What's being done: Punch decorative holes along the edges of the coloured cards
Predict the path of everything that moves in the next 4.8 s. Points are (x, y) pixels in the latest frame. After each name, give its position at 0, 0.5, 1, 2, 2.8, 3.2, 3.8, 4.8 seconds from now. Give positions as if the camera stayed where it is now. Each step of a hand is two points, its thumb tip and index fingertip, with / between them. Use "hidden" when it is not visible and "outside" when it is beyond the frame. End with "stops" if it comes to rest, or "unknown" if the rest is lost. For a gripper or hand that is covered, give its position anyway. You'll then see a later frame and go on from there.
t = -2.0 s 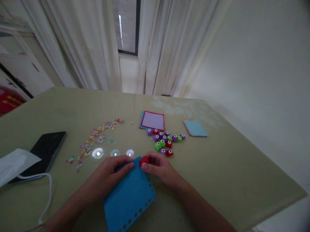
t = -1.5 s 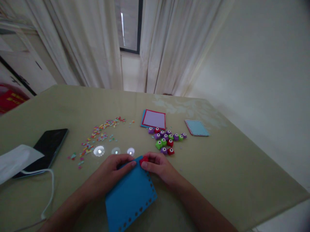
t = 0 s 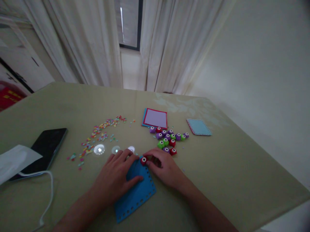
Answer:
blue card with punched edges: (133, 189) (131, 186) (132, 186) (132, 189) (132, 191) (128, 186) (127, 191) (143, 203)
red craft punch: (144, 161) (143, 161) (144, 160) hidden hidden hidden (152, 157) (172, 151)
left hand: (139, 175)/(139, 159) (137, 174)/(140, 158) (136, 172)/(140, 158) (141, 164)/(143, 160) (142, 164)/(142, 161) (137, 172)/(138, 158) (136, 174)/(137, 170) (144, 177)/(152, 173)
right hand: (146, 162)/(142, 157) (145, 162)/(142, 157) (148, 159)/(144, 155) (136, 145)/(144, 162) (140, 143)/(146, 159) (144, 157)/(145, 157) (148, 162)/(151, 156) (183, 129)/(183, 128)

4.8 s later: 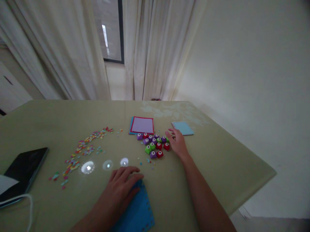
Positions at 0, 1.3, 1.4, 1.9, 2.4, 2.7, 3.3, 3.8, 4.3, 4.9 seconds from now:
blue card with punched edges: (133, 209) (133, 213) (133, 213) (133, 213) (133, 213) (133, 218) (125, 185) (127, 184) (127, 180) (128, 177)
bunch of coloured craft punches: (154, 144) (143, 151) (137, 151) (103, 150) (103, 149) (96, 154) stops
purple craft punch: hidden hidden hidden hidden hidden hidden hidden hidden (133, 147) (145, 164)
left hand: (134, 184)/(141, 179) (149, 161)/(145, 142) (143, 160)/(139, 142) (110, 154)/(100, 138) (112, 161)/(111, 153) (143, 207)/(140, 181) (128, 179)/(141, 175) (131, 190)/(136, 176) (133, 193)/(134, 164) (132, 187)/(134, 162)
right hand: (167, 131)/(168, 131) (138, 143)/(138, 140) (132, 144)/(132, 141) (98, 136)/(95, 141) (115, 127)/(109, 132) (114, 146)/(113, 144) (120, 148)/(108, 144) (121, 148)/(111, 142) (133, 151)/(131, 147) (146, 167)/(143, 162)

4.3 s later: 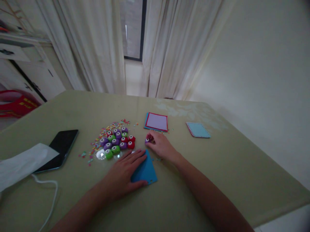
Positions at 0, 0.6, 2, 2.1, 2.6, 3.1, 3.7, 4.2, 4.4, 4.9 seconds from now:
blue card with punched edges: (140, 170) (142, 167) (142, 165) (141, 165) (141, 165) (141, 165) (141, 165) (145, 165) (137, 162) (137, 162)
purple craft punch: (148, 140) (158, 158) (157, 164) (156, 165) (156, 166) (156, 167) (156, 167) (156, 168) hidden hidden
left hand: (146, 182)/(148, 156) (145, 177)/(148, 154) (145, 172)/(145, 151) (145, 172)/(145, 150) (146, 172)/(145, 150) (145, 172)/(145, 150) (145, 171)/(145, 150) (153, 151)/(157, 145) (165, 145)/(171, 139) (166, 148)/(169, 146)
right hand: (147, 144)/(146, 140) (159, 161)/(157, 156) (158, 167)/(156, 163) (158, 168)/(156, 163) (157, 169)/(155, 164) (157, 170)/(155, 164) (158, 171)/(155, 164) (162, 165)/(160, 158) (169, 150)/(169, 147) (172, 144)/(174, 143)

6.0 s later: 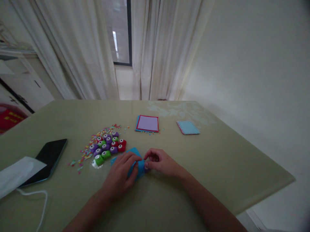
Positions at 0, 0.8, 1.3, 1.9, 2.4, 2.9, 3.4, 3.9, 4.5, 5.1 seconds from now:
blue card with punched edges: (133, 166) (127, 161) (126, 162) (127, 162) (127, 162) (134, 171) (134, 164) stops
purple craft punch: (147, 167) (147, 168) (147, 168) (147, 169) (161, 152) (163, 144) stops
red craft punch: (122, 148) (122, 148) (122, 148) (122, 148) (122, 148) (121, 148) (150, 148) (148, 156) (147, 159) (145, 163)
left hand: (137, 163)/(141, 161) (145, 174)/(147, 168) (146, 172)/(145, 170) (146, 172)/(145, 170) (146, 173)/(146, 168) (143, 177)/(144, 163) (137, 173)/(137, 153) (136, 169)/(136, 152) stops
right hand: (145, 165)/(145, 161) (145, 168)/(147, 164) (146, 170)/(152, 166) (144, 170)/(154, 167) (160, 150)/(167, 151) (122, 153)/(119, 149) (149, 149)/(145, 147) (149, 158)/(145, 153) (147, 161)/(144, 157) (146, 164)/(141, 160)

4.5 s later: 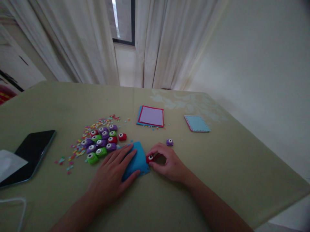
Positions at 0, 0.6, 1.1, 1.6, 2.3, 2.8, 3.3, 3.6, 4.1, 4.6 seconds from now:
blue card with punched edges: (134, 162) (135, 162) (135, 162) (135, 161) (134, 162) (136, 159) (126, 156) (126, 154) (128, 153) (137, 161)
red craft punch: (150, 159) (148, 164) (148, 164) (148, 164) (147, 165) (148, 163) (148, 163) (149, 163) (149, 164) hidden
left hand: (137, 170)/(137, 150) (137, 171)/(138, 149) (137, 170)/(139, 149) (139, 169)/(139, 151) (140, 168)/(140, 151) (140, 169)/(139, 150) (149, 167)/(150, 160) (150, 163)/(148, 161) (147, 167)/(147, 159) (143, 170)/(143, 152)
right hand: (150, 163)/(147, 157) (149, 167)/(143, 161) (149, 162)/(147, 156) (143, 162)/(151, 159) (138, 167)/(156, 160) (145, 163)/(155, 160) unknown

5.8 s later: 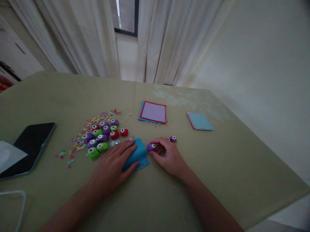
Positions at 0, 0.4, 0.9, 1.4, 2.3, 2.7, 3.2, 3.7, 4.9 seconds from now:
blue card with punched edges: (134, 157) (134, 156) (134, 156) (134, 156) (135, 158) (134, 157) (134, 157) (135, 157) (131, 150)
purple craft punch: (152, 148) (151, 149) (150, 151) (148, 152) (147, 155) (146, 156) (147, 156) (147, 157) (149, 158)
left hand: (137, 162)/(137, 145) (137, 161)/(137, 145) (137, 161)/(136, 144) (138, 163)/(135, 141) (138, 164)/(138, 143) (138, 165)/(138, 143) (138, 164)/(138, 142) (138, 164)/(138, 143) (138, 162)/(149, 155)
right hand: (151, 152)/(149, 146) (148, 154)/(148, 147) (150, 156)/(147, 149) (150, 156)/(145, 148) (148, 157)/(145, 151) (148, 157)/(145, 152) (148, 158)/(145, 153) (148, 160)/(145, 153) (150, 148)/(147, 149)

